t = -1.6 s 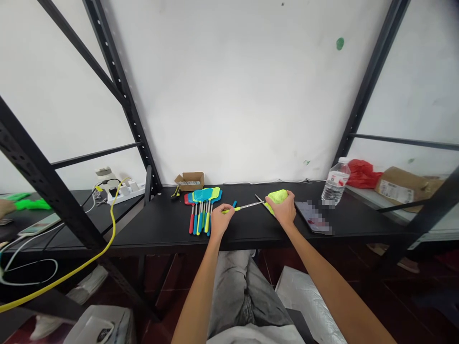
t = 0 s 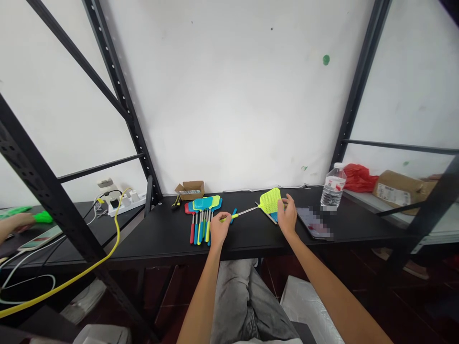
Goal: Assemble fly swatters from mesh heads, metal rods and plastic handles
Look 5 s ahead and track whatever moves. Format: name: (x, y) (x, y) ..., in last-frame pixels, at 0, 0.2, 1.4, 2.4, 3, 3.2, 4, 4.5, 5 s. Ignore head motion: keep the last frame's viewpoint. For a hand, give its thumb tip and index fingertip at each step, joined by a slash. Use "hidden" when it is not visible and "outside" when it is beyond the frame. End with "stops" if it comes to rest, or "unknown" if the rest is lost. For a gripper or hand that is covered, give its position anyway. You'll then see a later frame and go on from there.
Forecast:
metal rod with yellow-green handle: (239, 214) (239, 213) (238, 215) (239, 216) (241, 216) (247, 217) (214, 207) (222, 210) (222, 213)
yellow-green mesh head: (270, 201) (269, 200) (268, 203) (267, 206) (270, 205) (273, 203) (207, 182) (227, 197) (227, 196)
left hand: (230, 216)/(232, 217) (230, 216)/(231, 217) (229, 216)/(231, 217) (230, 217)/(231, 218) (235, 219)/(235, 218) (239, 221)/(239, 219) (220, 218)/(222, 210) (224, 220)/(222, 212) (235, 223)/(237, 221)
right hand: (281, 201)/(287, 194) (281, 202)/(280, 198) (280, 204)/(277, 200) (281, 204)/(277, 202) (284, 204)/(280, 201) (282, 204)/(282, 198) (282, 204)/(280, 197) (280, 204)/(277, 200) (264, 214)/(265, 213)

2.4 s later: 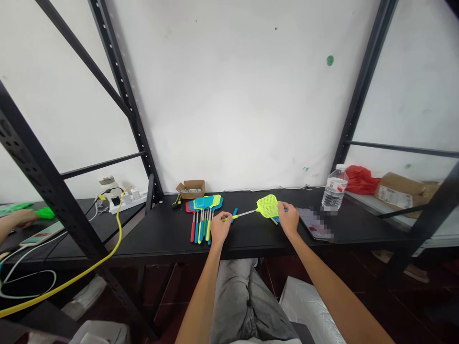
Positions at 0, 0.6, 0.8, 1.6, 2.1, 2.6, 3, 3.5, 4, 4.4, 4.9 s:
metal rod with yellow-green handle: (240, 215) (242, 216) (247, 217) (215, 206) (223, 209) stops
yellow-green mesh head: (268, 206) (271, 205) (274, 203) (209, 181) (228, 196) stops
blue plastic handle: (235, 213) (235, 213) (235, 213) (235, 213) (235, 213) (235, 213) (242, 222) (242, 217) stops
telescopic metal rod: (271, 218) (271, 218) (271, 218) (271, 218) (271, 218) (267, 212) (265, 212) (272, 202) (267, 208) (272, 207) (271, 207)
left hand: (230, 216)/(232, 218) (235, 219)/(236, 217) (240, 221)/(240, 219) (221, 217)/(223, 209) (225, 219)/(223, 211) (236, 222)/(238, 220) (234, 225)/(237, 221) (238, 221)/(238, 219) stops
right hand: (282, 205)/(278, 203) (285, 205)/(281, 201) (283, 204)/(283, 199) (283, 204)/(281, 198) (281, 204)/(278, 200) (264, 214)/(266, 213) (266, 213)/(267, 216) (269, 205)/(269, 205) (265, 208)/(264, 210) (268, 207)/(268, 209) (270, 207)/(269, 208)

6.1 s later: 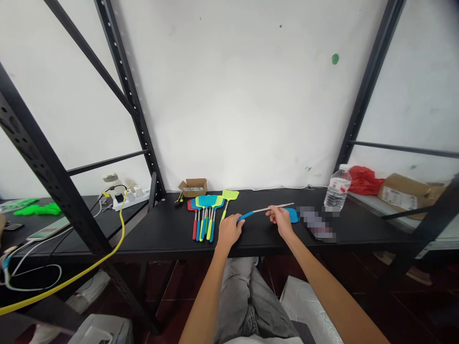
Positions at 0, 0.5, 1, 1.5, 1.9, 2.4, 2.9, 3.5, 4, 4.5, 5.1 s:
telescopic metal rod: (274, 207) (272, 207) (270, 208) (268, 209) (270, 209) (267, 208) (267, 208) (267, 209) (262, 211) (260, 208) (260, 204)
blue mesh head: (291, 215) (291, 215) (291, 215) (291, 215) (291, 215) (291, 215) (291, 215) (291, 215) (289, 215) (268, 212) (272, 201)
right hand: (270, 206)/(269, 210) (269, 205)/(268, 212) (267, 205)/(263, 210) (267, 205)/(264, 212) (274, 202)/(271, 207) (272, 203)/(268, 208) (270, 204)/(265, 209) (270, 204)/(265, 209) (269, 215)/(275, 207) (260, 214)/(269, 207) (272, 207)/(273, 211)

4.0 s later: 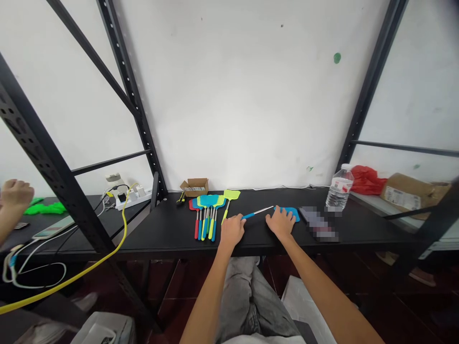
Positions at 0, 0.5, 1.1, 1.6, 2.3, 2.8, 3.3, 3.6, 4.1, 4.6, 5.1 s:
blue plastic handle: (247, 216) (247, 215) (246, 213) (248, 214) (248, 215) (248, 215) (248, 218) (249, 220) (248, 220) (244, 217) (257, 224)
telescopic metal rod: (263, 210) (262, 208) (261, 203) (265, 207) (265, 209) (265, 209) (265, 210) (267, 211) (264, 210) (247, 199) (250, 204)
blue mesh head: (290, 214) (270, 211) (274, 200) (292, 197) (291, 196) (290, 196) (290, 195) (291, 196) (286, 196) (251, 179) (243, 186)
right hand: (270, 214)/(276, 206) (262, 214)/(271, 206) (274, 206)/(274, 211) (284, 201)/(283, 203) (281, 201)/(280, 201) (281, 201)/(279, 203) (281, 201)/(278, 203) (281, 201)/(279, 203) (277, 201)/(275, 202) (244, 210)/(243, 210) (250, 209)/(248, 208)

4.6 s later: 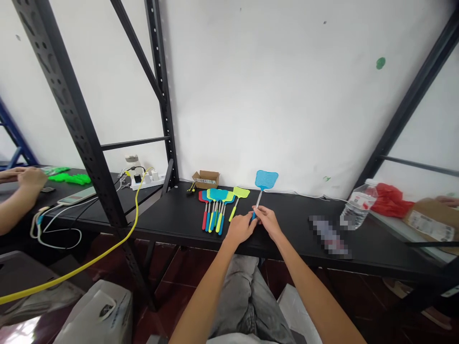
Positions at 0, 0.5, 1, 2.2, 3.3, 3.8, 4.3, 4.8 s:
blue plastic handle: (253, 217) (265, 226) (266, 228) (247, 217) (239, 214) (239, 218) (234, 216) (230, 222)
telescopic metal rod: (259, 199) (260, 204) (262, 204) (260, 211) (263, 211) (264, 209) stops
blue mesh head: (266, 180) (256, 185) (258, 182) (282, 201) (296, 204) (294, 198) (304, 202) (304, 196)
left hand: (256, 221)/(253, 218) (249, 219)/(245, 217) (249, 214)/(246, 211) (254, 217)/(252, 218) (250, 215)/(249, 215) (254, 215)/(254, 212) stops
right hand: (254, 209)/(252, 209) (261, 209)/(258, 208) (264, 206)/(261, 211) (267, 205)/(260, 210) (281, 203)/(273, 206) (266, 205)/(260, 210) (278, 203)/(271, 208) (262, 208)/(258, 212)

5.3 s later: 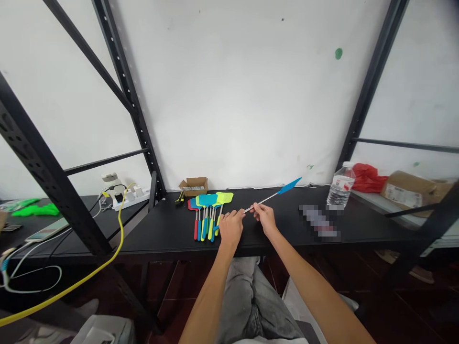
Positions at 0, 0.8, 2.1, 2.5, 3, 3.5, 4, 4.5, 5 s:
blue plastic handle: (224, 226) (219, 227) (204, 226) (203, 226) (202, 226) (174, 239) (162, 240) (184, 229) (186, 230)
telescopic metal rod: (258, 204) (261, 202) (263, 202) (269, 199) (271, 196) (244, 208) (236, 211) (254, 205) (258, 206)
blue mesh head: (289, 186) (302, 177) (318, 178) (334, 173) (337, 165) (310, 177) (302, 184) (325, 179) (332, 182)
right hand: (255, 203)/(251, 208) (273, 189)/(271, 193) (268, 197)/(266, 200) (284, 189)/(283, 192) (284, 185)/(282, 187) (262, 195)/(259, 198) (275, 191)/(271, 194) (316, 182)/(309, 182) (324, 182)/(319, 181)

